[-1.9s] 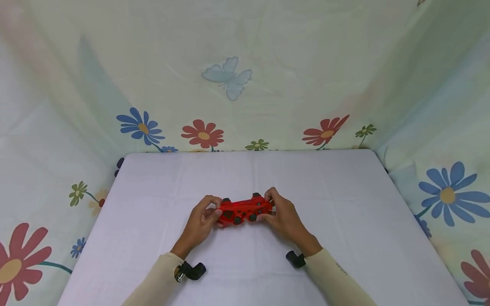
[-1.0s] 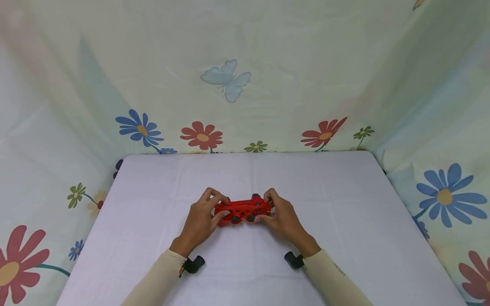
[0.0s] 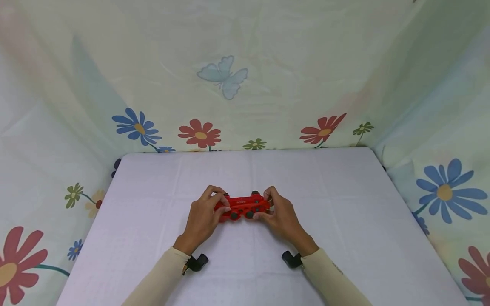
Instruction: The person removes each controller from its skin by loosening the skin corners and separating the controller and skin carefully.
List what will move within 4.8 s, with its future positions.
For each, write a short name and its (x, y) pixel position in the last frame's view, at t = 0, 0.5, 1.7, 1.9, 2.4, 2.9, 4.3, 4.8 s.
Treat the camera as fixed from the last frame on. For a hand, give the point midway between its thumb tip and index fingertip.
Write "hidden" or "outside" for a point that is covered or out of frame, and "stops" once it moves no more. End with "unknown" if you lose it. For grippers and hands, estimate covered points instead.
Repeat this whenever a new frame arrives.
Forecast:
left hand: (240, 208) (238, 209) (232, 203) (231, 206) (228, 218) (231, 210) stops

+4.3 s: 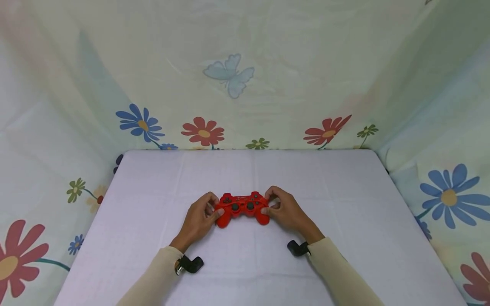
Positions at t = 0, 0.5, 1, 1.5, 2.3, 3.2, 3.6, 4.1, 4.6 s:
left hand: (232, 208) (232, 208) (232, 209) (242, 200) (240, 198) (253, 203) (256, 203) (256, 204) (257, 208)
right hand: (274, 206) (274, 209) (274, 209) (262, 201) (259, 199) (256, 207) (256, 203) (257, 205) (260, 213)

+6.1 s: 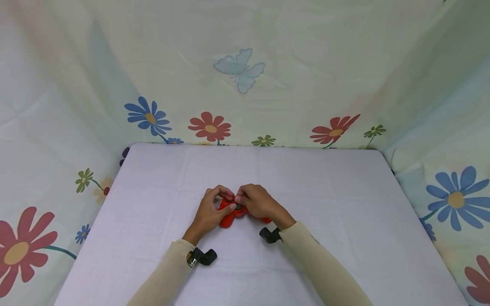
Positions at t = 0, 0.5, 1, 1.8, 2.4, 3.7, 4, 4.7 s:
left hand: (245, 200) (245, 204) (240, 209) (234, 207) (235, 208) (234, 205) (235, 204) (232, 207)

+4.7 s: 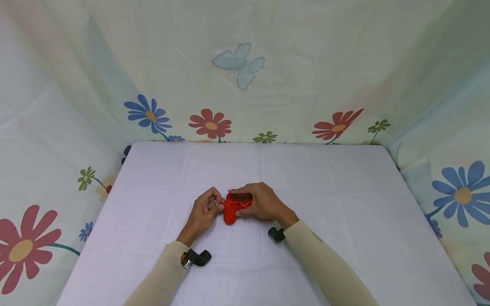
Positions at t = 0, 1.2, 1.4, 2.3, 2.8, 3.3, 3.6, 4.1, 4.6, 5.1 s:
red game controller: (243, 203) (242, 200) (243, 199) (243, 196) (243, 195) stops
red silicone controller skin: (234, 208) (233, 206) (233, 205) (233, 201) (233, 200) stops
right hand: (244, 203) (244, 199) (244, 199) (244, 196) (246, 194) stops

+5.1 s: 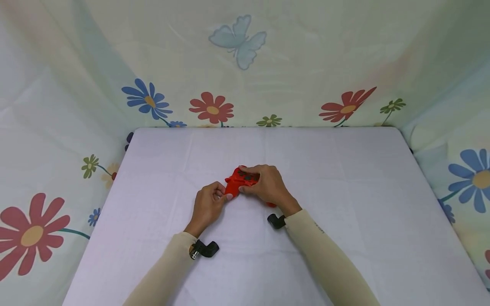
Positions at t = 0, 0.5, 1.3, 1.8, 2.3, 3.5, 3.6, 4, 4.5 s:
red game controller: (247, 178) (246, 180) (248, 186) stops
red silicone controller skin: (236, 184) (236, 185) (238, 192) (238, 194) (238, 194) (238, 197) (238, 196) (242, 194) (243, 197)
left hand: (239, 195) (239, 198) (240, 205) (241, 207) (241, 208) (240, 211) (240, 204) (246, 194) (245, 199)

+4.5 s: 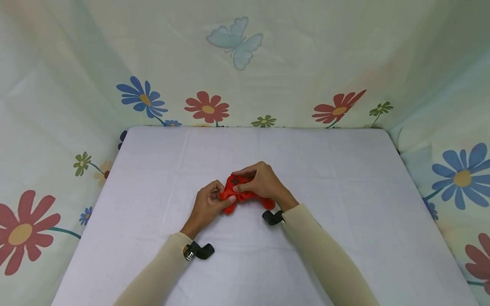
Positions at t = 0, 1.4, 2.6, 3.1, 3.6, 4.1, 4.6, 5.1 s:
red game controller: (244, 188) (242, 188) (248, 190) (252, 191) stops
red silicone controller skin: (238, 195) (237, 195) (248, 196) (258, 195) stops
left hand: (240, 197) (238, 202) (251, 192) (271, 192) (272, 192) (271, 193) (272, 192) (270, 189)
right hand: (244, 182) (242, 181) (268, 175) (279, 192) (281, 191) (285, 193) (282, 200) (284, 193)

